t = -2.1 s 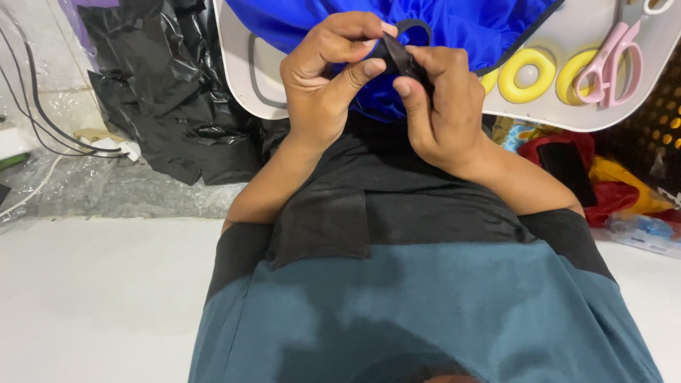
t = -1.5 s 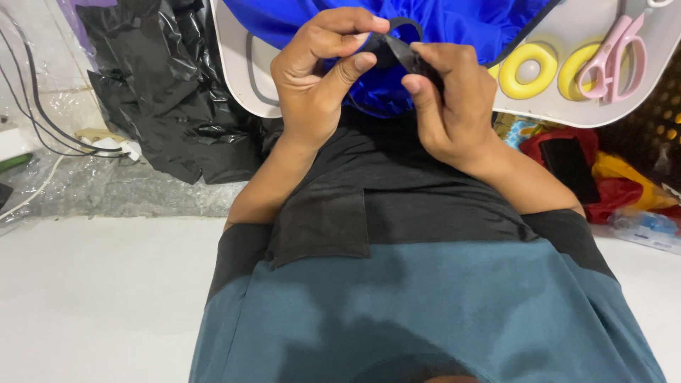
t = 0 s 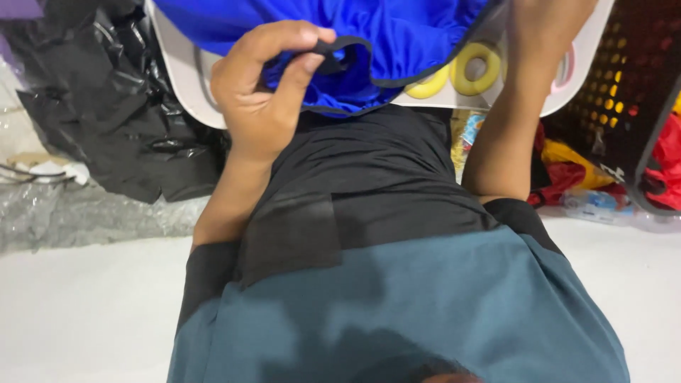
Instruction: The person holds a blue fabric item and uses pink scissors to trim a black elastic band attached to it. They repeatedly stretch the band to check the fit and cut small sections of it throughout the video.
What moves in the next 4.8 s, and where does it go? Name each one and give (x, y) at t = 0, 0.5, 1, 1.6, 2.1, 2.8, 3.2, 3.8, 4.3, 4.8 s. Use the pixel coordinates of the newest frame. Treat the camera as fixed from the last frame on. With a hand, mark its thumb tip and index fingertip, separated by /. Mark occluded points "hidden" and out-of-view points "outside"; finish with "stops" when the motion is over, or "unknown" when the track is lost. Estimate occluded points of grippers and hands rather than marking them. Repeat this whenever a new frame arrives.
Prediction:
blue fabric cover with black elastic trim: (346, 27) (333, 44) (332, 41) (328, 40) (332, 38) (319, 36) (333, 35) (341, 34) (331, 41) (348, 36)
pink-handled scissors: (566, 62) (566, 62) (520, 30) (563, 36) hidden (325, 103) (320, 116) (317, 113) (357, 99) (340, 104)
left hand: (320, 58)/(308, 39) (309, 58)/(293, 36) (304, 57)/(268, 46) (303, 57)/(272, 41) (302, 56)/(282, 38) (293, 56)/(277, 41) (300, 58)/(282, 39) (306, 64)/(289, 46) (295, 62)/(277, 45) (304, 58)/(279, 48)

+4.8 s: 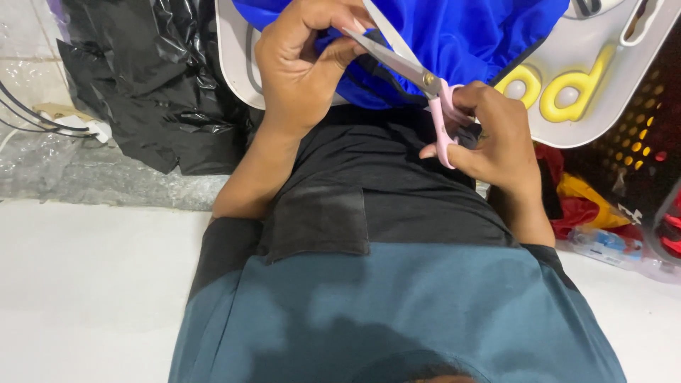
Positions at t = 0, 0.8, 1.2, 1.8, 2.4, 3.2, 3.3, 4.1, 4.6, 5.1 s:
blue fabric cover with black elastic trim: (420, 30) (408, 38) (414, 36) (415, 24) (405, 15) (406, 24) (407, 24) (405, 23) (414, 23) (415, 27)
pink-handled scissors: (430, 82) (448, 71) (473, 67) (456, 65) (461, 61) (464, 68) (464, 66) (471, 66) (452, 77) (454, 75)
left hand: (371, 45)/(354, 30) (375, 48)/(355, 31) (373, 41)/(363, 19) (379, 35)/(354, 14) (366, 26)/(350, 5) (364, 27)/outside (362, 27)/outside (368, 35)/(357, 11) (366, 54)/(332, 5) (371, 51)/(338, 20)
right hand: (428, 148)/(455, 107) (431, 131)/(459, 104) (435, 140)/(471, 97) (427, 137)/(461, 95) (429, 135)/(464, 99) (433, 137)/(470, 100) (430, 136)/(470, 100) (439, 134)/(479, 98) (447, 125)/(478, 96) (452, 117)/(478, 98)

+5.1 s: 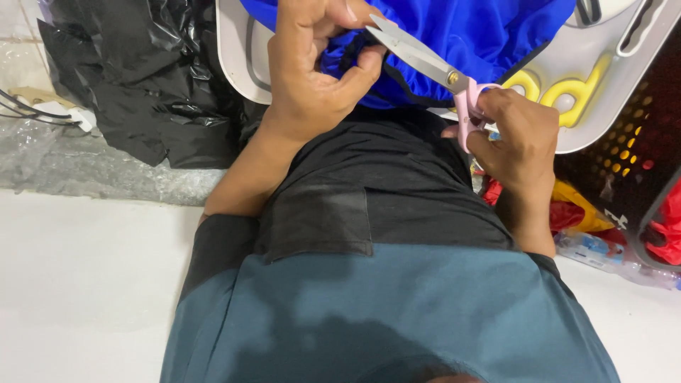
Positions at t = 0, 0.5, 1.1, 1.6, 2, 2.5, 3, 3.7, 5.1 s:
blue fabric cover with black elastic trim: (426, 30) (428, 27) (429, 28) (434, 28) (433, 30) (421, 42) (417, 41) (427, 37) (437, 31)
pink-handled scissors: (454, 80) (470, 90) (460, 88) (463, 87) (453, 85) (462, 82) (473, 77) (450, 86) (629, 84)
left hand: (378, 51)/(350, 17) (377, 40)/(344, 26) (374, 30)/(351, 44) (380, 29)/(342, 32) (377, 41)/(351, 43) (384, 41)/(340, 40) (383, 44)/outside (378, 54)/outside (400, 51)/(400, 32)
right hand: (450, 121)/(478, 104) (457, 130)/(490, 109) (458, 127)/(481, 114) (448, 129)/(480, 110) (438, 129)/(476, 109) (438, 125)/(477, 110) (436, 133)/(487, 100) (444, 131)/(475, 105) (572, 89)/(619, 80)

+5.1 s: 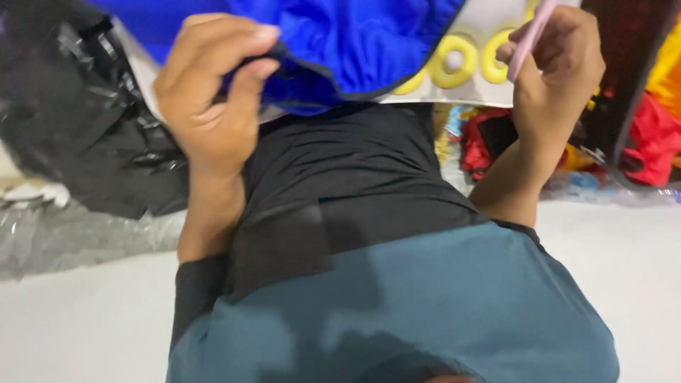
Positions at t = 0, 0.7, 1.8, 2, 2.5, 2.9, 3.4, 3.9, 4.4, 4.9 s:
blue fabric cover with black elastic trim: (311, 32) (295, 46) (306, 39) (307, 39) (318, 43) (311, 51) (320, 57) (322, 40) (309, 35) (318, 44)
pink-handled scissors: (537, 23) outside (477, 34) stops
left hand: (283, 61)/(272, 44) (258, 57)/(246, 28) (305, 77)/(282, 57) (304, 73)/(280, 55) (303, 77)/(290, 51) (299, 81)/(300, 75) (303, 75)/(313, 71) (317, 78)/(326, 67) (317, 67)/(310, 65) (284, 71)/(269, 92)
right hand: (495, 39)/(536, 18) (517, 35)/(531, 22) (334, 56)/(342, 53) (310, 79)/(340, 60) (340, 83)/(348, 69) (327, 73)/(323, 63) (346, 47)/(341, 36) (359, 58)/(349, 60) (345, 53)/(346, 48) (377, 51)/(385, 75)

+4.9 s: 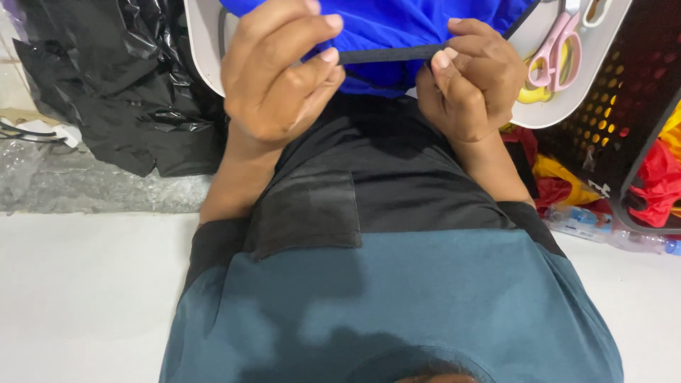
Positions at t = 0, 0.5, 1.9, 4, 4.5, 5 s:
blue fabric cover with black elastic trim: (383, 23) (373, 26) (371, 34) (331, 10) (358, 13) (350, 31)
left hand: (345, 43)/(331, 59) (302, 30)/(300, 49) (353, 35)/(349, 56) outside/(193, 7) (315, 17)/(308, 11) (257, 25)/(268, 37)
right hand: (433, 44)/(439, 68) (420, 47)/(427, 65) (400, 52)/(416, 62) outside/(473, 19) (416, 28)/(428, 17) (454, 2)/(448, 13)

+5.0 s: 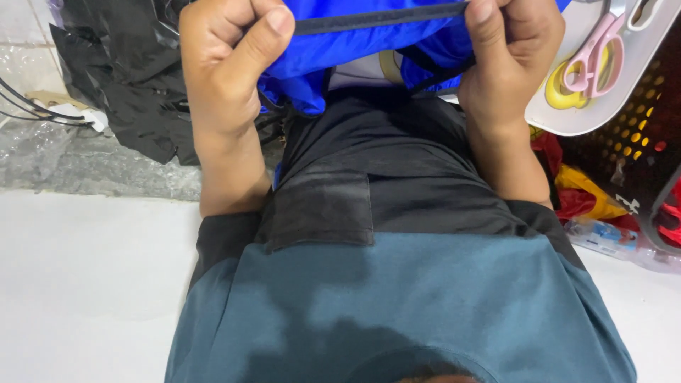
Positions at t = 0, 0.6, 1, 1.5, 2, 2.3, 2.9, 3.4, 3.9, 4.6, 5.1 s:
blue fabric cover with black elastic trim: (372, 32) (369, 29) (390, 26) (377, 32) (381, 29) (371, 43) (364, 43) (362, 41) (371, 30) (358, 34) (359, 33)
left hand: (282, 22)/(291, 35) (353, 29)/(363, 1) (376, 41)/(388, 35) (304, 29)/(307, 80) (327, 40)/(325, 18) (307, 52)/(313, 56) (281, 45)/(286, 48) (308, 38)/(303, 36) (363, 34)/(363, 30) (288, 34)/(284, 57) (287, 31)/(281, 63)
right hand: (479, 6)/(472, 17) (405, 51)/outside (409, 33)/(420, 29) (473, 28)/(472, 50) (444, 32)/(452, 20) (466, 15)/(461, 25) (467, 16)/(462, 23) (467, 15)/(463, 22) (380, 28)/(400, 23) (466, 13)/(472, 14) (474, 18)/(482, 16)

